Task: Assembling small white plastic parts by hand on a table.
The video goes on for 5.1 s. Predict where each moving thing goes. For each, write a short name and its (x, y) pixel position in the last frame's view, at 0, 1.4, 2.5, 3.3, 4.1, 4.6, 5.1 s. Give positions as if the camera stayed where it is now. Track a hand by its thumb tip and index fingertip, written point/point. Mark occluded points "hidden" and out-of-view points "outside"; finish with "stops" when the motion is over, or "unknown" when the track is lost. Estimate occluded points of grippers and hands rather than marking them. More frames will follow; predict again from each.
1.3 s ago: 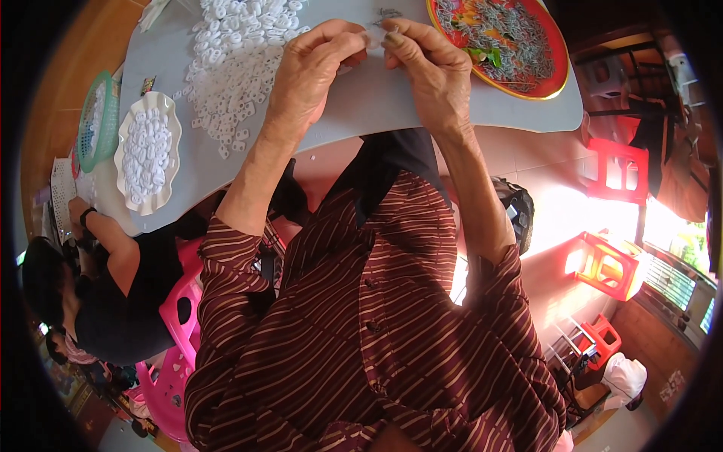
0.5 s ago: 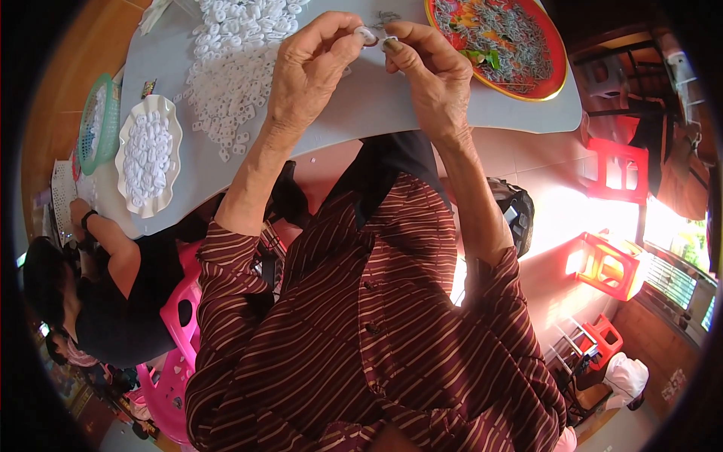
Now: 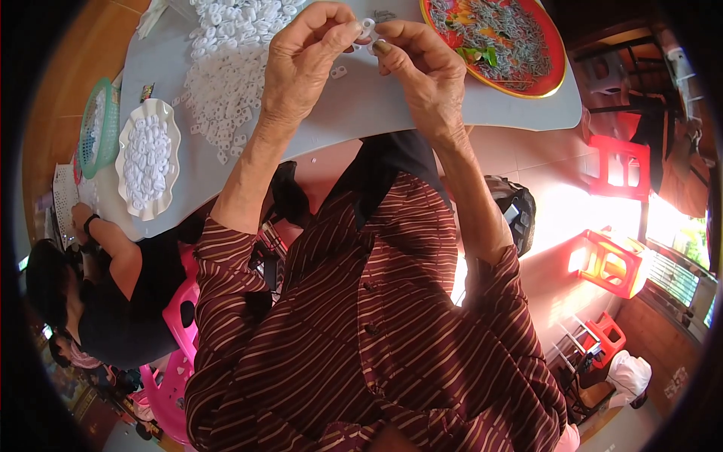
white oval plastic shell: (366, 27) (369, 49) hidden hidden hidden hidden hidden
flat white plastic plate with holes: hidden hidden hidden hidden (339, 33) (351, 54) (354, 65)
left hand: (351, 30)/(357, 21) (361, 37)/(354, 47) (397, 79)/(389, 76) (386, 96)/(387, 102) (335, 37)/(341, 39) (345, 57)/(354, 62) (346, 65)/(354, 75)
right hand: (381, 48)/(381, 33) (360, 63)/(375, 44) outside (329, 45)/(318, 36) (353, 26)/(348, 26) (378, 2)/outside (373, 16)/(373, 13)

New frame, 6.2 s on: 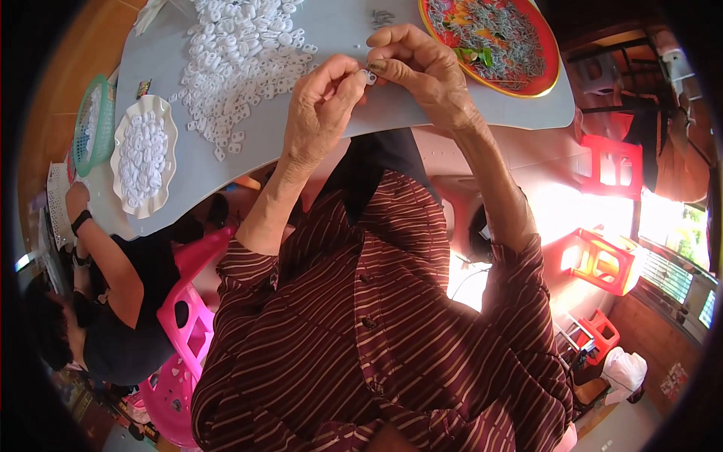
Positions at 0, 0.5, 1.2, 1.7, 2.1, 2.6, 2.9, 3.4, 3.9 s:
flat white plastic plate with holes: (368, 76) (366, 73) (366, 71) (364, 69) (366, 65) (377, 51) (372, 55) stops
left hand: (364, 74)/(360, 82) (364, 76)/(368, 78) (364, 75)/(367, 76) (361, 73)/(366, 73) (361, 73)/(367, 72) (330, 71)/(335, 59) (319, 60)/(326, 45) (267, 29)/(277, 17) (283, 45)/(293, 24)
right hand: (376, 64)/(372, 45) (378, 67)/(376, 40) (373, 62)/(375, 66) (376, 57)/(374, 62) (373, 61)/(372, 65) (381, 56)/(378, 55) (374, 60)/(373, 59) stops

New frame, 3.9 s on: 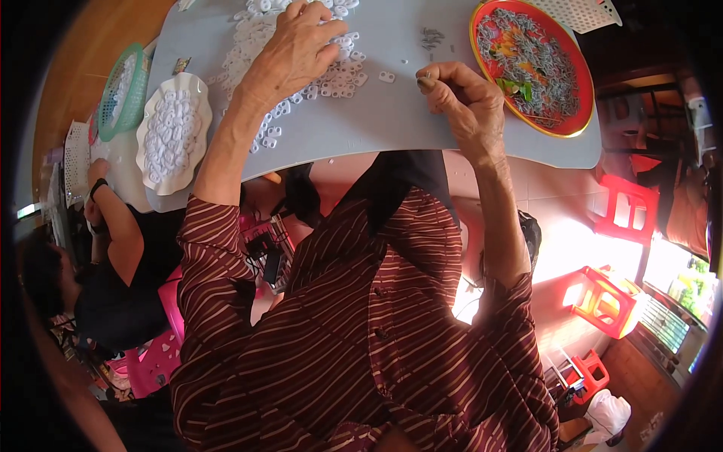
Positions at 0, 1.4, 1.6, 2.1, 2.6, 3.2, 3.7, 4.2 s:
white oval plastic shell: hidden (413, 57) (417, 60) (432, 62) (428, 65) (423, 78) (426, 76) (430, 75)
left hand: (332, 46)/(345, 28) (411, 46)/(416, 43) (418, 50)/(417, 50) (425, 56)/(420, 60) (421, 62)/(414, 69) (415, 69)/(408, 79) (418, 78)/(415, 88) (424, 74)/(418, 83)
right hand: (425, 82)/(421, 79) (429, 77)/(434, 60) (428, 79)/(434, 61) (435, 74)/(441, 57) (428, 79)/(435, 59) (414, 93)/(429, 79) (417, 99)/(434, 91) (436, 79)/(431, 73)

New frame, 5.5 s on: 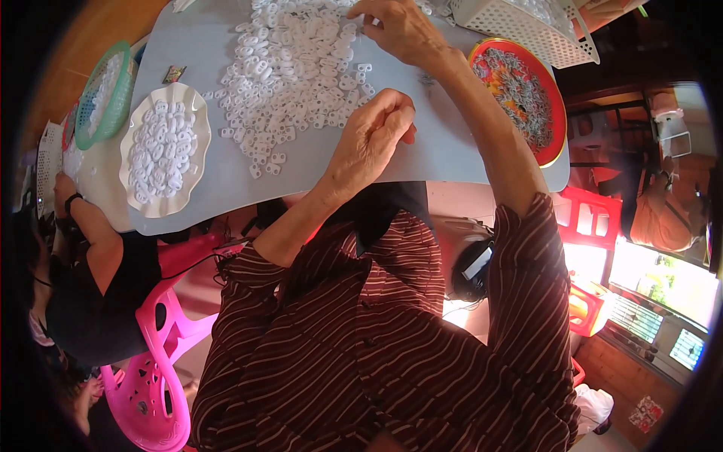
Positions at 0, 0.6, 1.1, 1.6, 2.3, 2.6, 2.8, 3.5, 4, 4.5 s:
flat white plastic plate with holes: hidden hidden hidden hidden hidden (390, 80) (394, 93) (393, 99) (401, 111) (402, 108)
left hand: (409, 110)/(411, 120) (413, 112)/(411, 119) (412, 113)/(412, 122) (413, 113)/(411, 124) (387, 90)/(392, 99) (390, 88)/(389, 94) (392, 94)/(391, 99) (395, 103)/(398, 112) (399, 112)/(399, 119) (404, 114)/(401, 122)
right hand: (365, 26)/(358, 24) (384, 45)/(386, 43) (364, 7)/(362, 6) (347, 22)/(353, 19) (393, 50)/(387, 48) (403, 87)/(394, 83) (407, 94)/(397, 92) (426, 88)/(422, 85) (491, 59)/(492, 60) (438, 76)/(435, 74)

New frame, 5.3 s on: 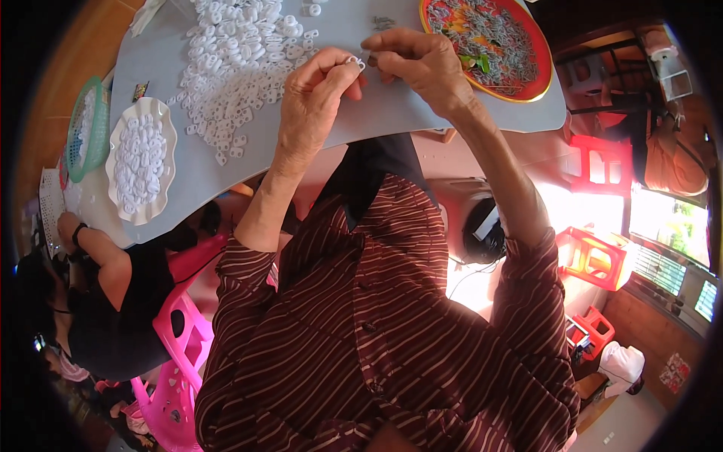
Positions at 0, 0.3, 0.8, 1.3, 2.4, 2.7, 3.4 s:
flat white plastic plate with holes: (356, 63) (365, 66) (360, 69) (357, 67) (363, 65) (369, 66) (376, 59)
white oval plastic shell: (313, 9) (313, 9) (313, 9) (313, 9) (313, 9) (313, 9) (356, 19)
left hand: (356, 64)/(361, 74) (363, 67)/(366, 77) (362, 71)/(363, 79) (349, 70)/(354, 70) (362, 74)/(366, 77) (317, 20)/(309, 23) (350, 20)/(346, 27)

